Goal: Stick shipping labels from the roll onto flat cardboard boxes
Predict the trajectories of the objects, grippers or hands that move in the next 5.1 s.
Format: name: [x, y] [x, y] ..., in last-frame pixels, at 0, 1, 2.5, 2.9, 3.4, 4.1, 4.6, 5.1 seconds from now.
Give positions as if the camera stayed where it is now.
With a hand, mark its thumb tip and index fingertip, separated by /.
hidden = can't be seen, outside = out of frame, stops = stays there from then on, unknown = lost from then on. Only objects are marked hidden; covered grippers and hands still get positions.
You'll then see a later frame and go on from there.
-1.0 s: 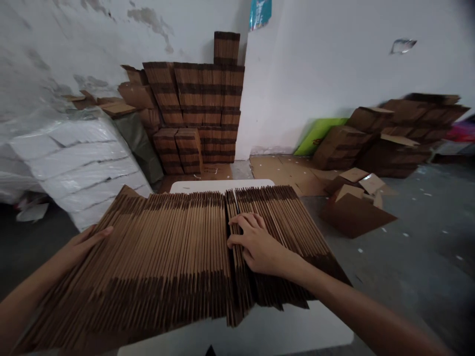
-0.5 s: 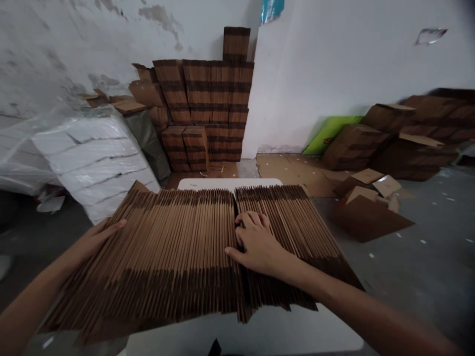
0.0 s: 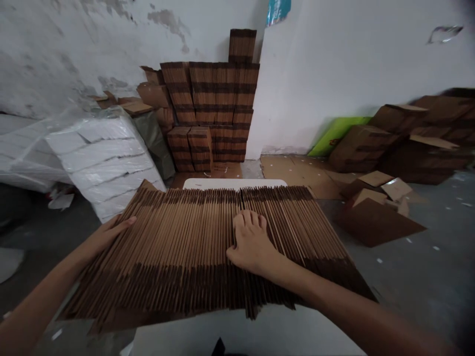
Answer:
stack of flat brown cardboard boxes: [215, 247] [220, 248] [214, 249] [213, 250] [213, 250] [210, 250] [208, 249] [202, 249]
right hand: [235, 244]/[237, 229] [222, 243]/[224, 247] [207, 243]/[195, 247] [197, 248]/[179, 249] [188, 247]/[187, 251] [185, 246]/[169, 249] [172, 244]/[172, 249] [174, 244]/[158, 247]

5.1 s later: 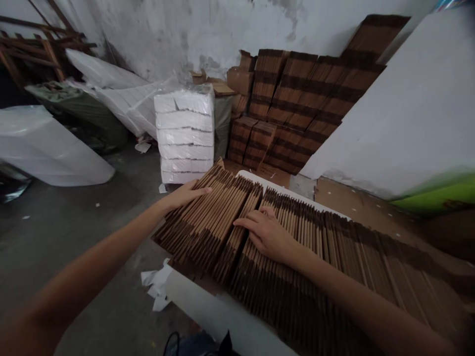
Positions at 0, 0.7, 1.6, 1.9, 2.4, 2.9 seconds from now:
stack of flat brown cardboard boxes: [284, 255] [275, 249] [265, 244] [262, 241] [261, 240] [256, 237]
right hand: [251, 231]/[235, 225] [236, 227]/[223, 221] [226, 222]/[213, 217] [218, 221]/[215, 221] [214, 220]/[207, 212] [206, 216]/[197, 205]

